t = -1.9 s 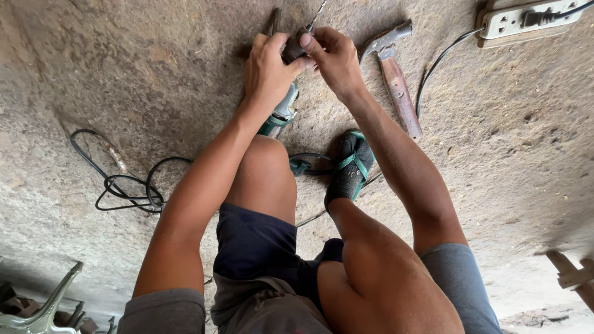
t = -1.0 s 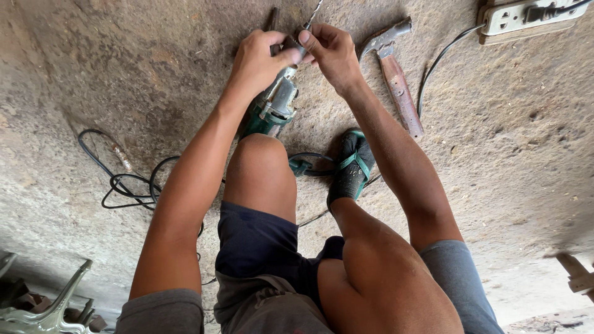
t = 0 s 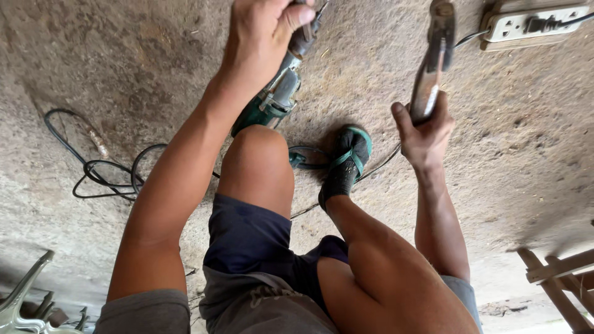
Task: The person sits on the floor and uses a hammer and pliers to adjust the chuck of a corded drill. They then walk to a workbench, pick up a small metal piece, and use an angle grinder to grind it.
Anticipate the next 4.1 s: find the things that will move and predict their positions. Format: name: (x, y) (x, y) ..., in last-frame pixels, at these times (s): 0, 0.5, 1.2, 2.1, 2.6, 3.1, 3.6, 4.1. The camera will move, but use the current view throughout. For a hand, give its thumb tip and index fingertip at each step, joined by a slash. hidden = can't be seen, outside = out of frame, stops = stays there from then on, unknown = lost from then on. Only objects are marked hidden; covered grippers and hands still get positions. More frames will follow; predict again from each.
claw hammer with wooden handle: (431, 72) (414, 63) (422, 57) (387, 59) (370, 61) (414, 82) (461, 61) (429, 48)
dark pointed metal punch: (305, 20) (324, 17) (325, 19) (317, 20) (318, 20) (320, 19) (327, 23) (321, 20)
left hand: (317, 11)/(307, 8) (326, 26)/(321, 24) (327, 30)/(321, 29) (322, 24)/(322, 20) (318, 31)/(321, 22) (324, 26)/(323, 18) (328, 31)/outside (323, 29)/(327, 0)
right hand: (401, 104)/(422, 97) (398, 108)/(434, 84) (421, 108)/(495, 60) (422, 100)/(422, 56) (408, 103)/(401, 70) (409, 118)/(444, 84) (432, 137)/(460, 88) (422, 116)/(450, 80)

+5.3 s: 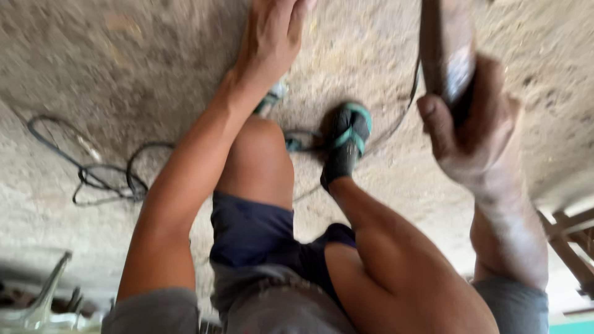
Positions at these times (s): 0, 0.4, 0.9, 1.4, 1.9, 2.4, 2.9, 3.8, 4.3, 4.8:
claw hammer with wooden handle: (448, 46) (437, 41) (403, 32) (368, 50) stops
dark pointed metal punch: hidden outside outside outside (274, 2) outside (236, 4) hidden hidden hidden
green and silver corded drill: (273, 95) (273, 95) (273, 95) (268, 75) (265, 77) (271, 61) (278, 40) stops
twist drill bit: hidden hidden hidden outside outside (288, 18) (258, 70) hidden hidden hidden
left hand: outside outside outside (296, 20)/outside (297, 26)/outside (281, 23)/(257, 20) (272, 20)/(264, 12) unknown
right hand: (426, 92)/(450, 64) (418, 97)/(447, 64) (400, 57)/(424, 35) outside outside outside (271, 44)/(277, 28) (390, 53)/(397, 15) (429, 49)/(431, 23) (414, 57)/(415, 27)

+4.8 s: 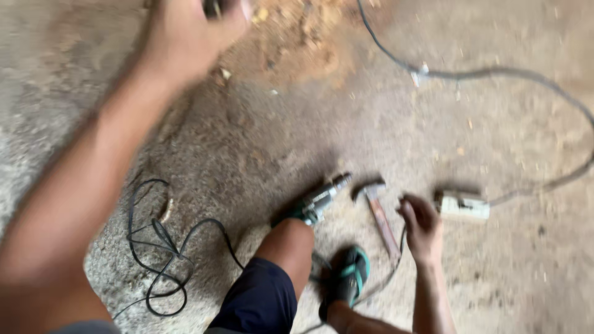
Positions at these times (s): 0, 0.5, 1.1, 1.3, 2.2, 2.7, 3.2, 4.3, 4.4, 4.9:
dark pointed metal punch: (213, 7) (357, 193) (362, 203) (356, 197) (320, 174) (316, 177) (316, 176) stops
green and silver corded drill: (314, 204) (314, 204) (314, 204) (314, 204) (303, 211) stops
thin needle-like metal bit: hidden (384, 196) (382, 213) (380, 213) (349, 175) (348, 175) stops
left hand: (271, 55)/(265, 53) (372, 200)/(373, 203) (374, 207)/(378, 215) (366, 207)/(367, 215) (332, 193)/(324, 180) (329, 185)/(320, 179) (329, 188)/(320, 179) (324, 188)/(316, 177) stops
right hand: (403, 206)/(403, 196) (390, 207)/(390, 192) (391, 211)/(388, 207) (389, 212)/(385, 209) (359, 171)/(357, 172) (355, 169)/(352, 173) stops

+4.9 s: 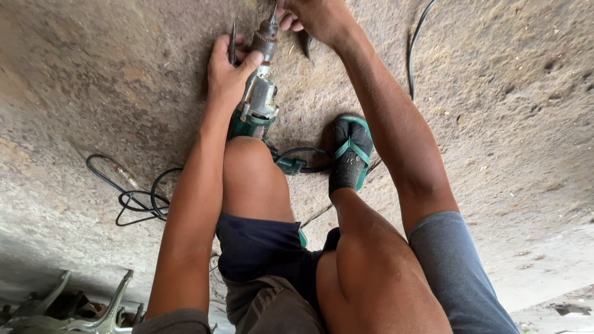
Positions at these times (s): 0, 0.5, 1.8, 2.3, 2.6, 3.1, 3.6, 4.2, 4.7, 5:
dark pointed metal punch: (232, 47) (234, 51) (233, 51) (235, 51) (236, 49) (247, 40) (244, 36) (251, 33) (250, 38) (248, 36)
left hand: (256, 53)/(242, 40) (258, 53)/(242, 41) (253, 54)/(241, 42) (254, 54)/(242, 42) (254, 53)/(244, 42) (283, 60)/(252, 42) (275, 60)/(262, 47) (281, 57)/(255, 45) (279, 66)/(262, 46) (280, 61)/(264, 37)

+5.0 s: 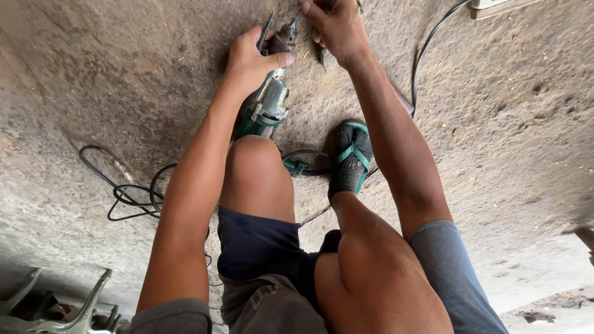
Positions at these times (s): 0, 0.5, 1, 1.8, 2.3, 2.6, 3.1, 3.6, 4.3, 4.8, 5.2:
dark pointed metal punch: (265, 34) (266, 35) (270, 37) (265, 38) (272, 42) (270, 34) (273, 36) (271, 31) (270, 37) (269, 31) (288, 49)
green and silver corded drill: (267, 100) (268, 100) (270, 100) (270, 99) (272, 101) (270, 98) (272, 102) (274, 105) (271, 101) (276, 102) (280, 111)
thin needle-like metal bit: (300, 11) (298, 14) (296, 17) (298, 16) (297, 16) (296, 11) (299, 13) (294, 16) (292, 21) (306, 39) (321, 57)
left hand: (294, 61)/(279, 36) (294, 61)/(279, 40) (292, 57)/(279, 42) (285, 53)/(275, 37) (287, 53)/(272, 38) (285, 53)/(274, 40) (289, 52)/(276, 37) (293, 58)/(266, 37) (289, 61)/(270, 44) (295, 60)/(268, 38) (302, 57)/(309, 49)
right hand: (305, 4)/(305, 14) (303, 4)/(306, 12) (301, 9)/(302, 15) (290, 35)/(288, 29) (292, 33)/(288, 22) (287, 32)/(284, 23) (284, 30)/(282, 20) (298, 9)/(293, 21) (291, 27)/(290, 20) (305, 6)/(300, 13) (324, 67)/(315, 77)

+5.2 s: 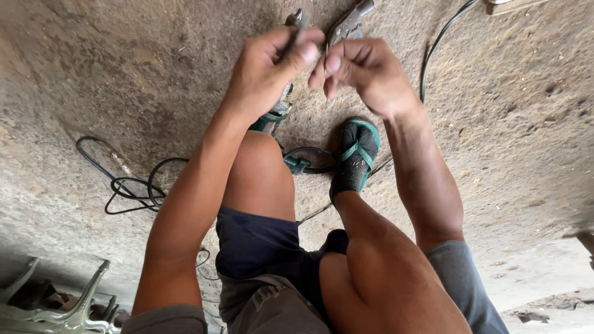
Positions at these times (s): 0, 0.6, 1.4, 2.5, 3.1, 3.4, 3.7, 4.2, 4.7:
dark pointed metal punch: (291, 43) (299, 64) (290, 49) (282, 58) (276, 51) (272, 36) (264, 34) (260, 34) (258, 38)
green and silver corded drill: (278, 106) (278, 106) (278, 106) (278, 106) (278, 106) (274, 93) stops
thin needle-like metal bit: (326, 51) (328, 82) (327, 69) (325, 67) (329, 54) (312, 28) (300, 10) stops
left hand: (306, 51)/(313, 43) (329, 77)/(325, 83) (308, 57)/(312, 68) (313, 69)/(312, 63) (302, 57)/(299, 58) (297, 53)/(277, 37) (297, 58)/(272, 41) (295, 57)/(272, 40) (279, 45)/(273, 35)
right hand: (329, 62)/(319, 72) (334, 88)/(317, 98) (333, 79)/(334, 69) (331, 78)/(336, 54) (346, 44)/(342, 41) outside outside/(310, 6) stops

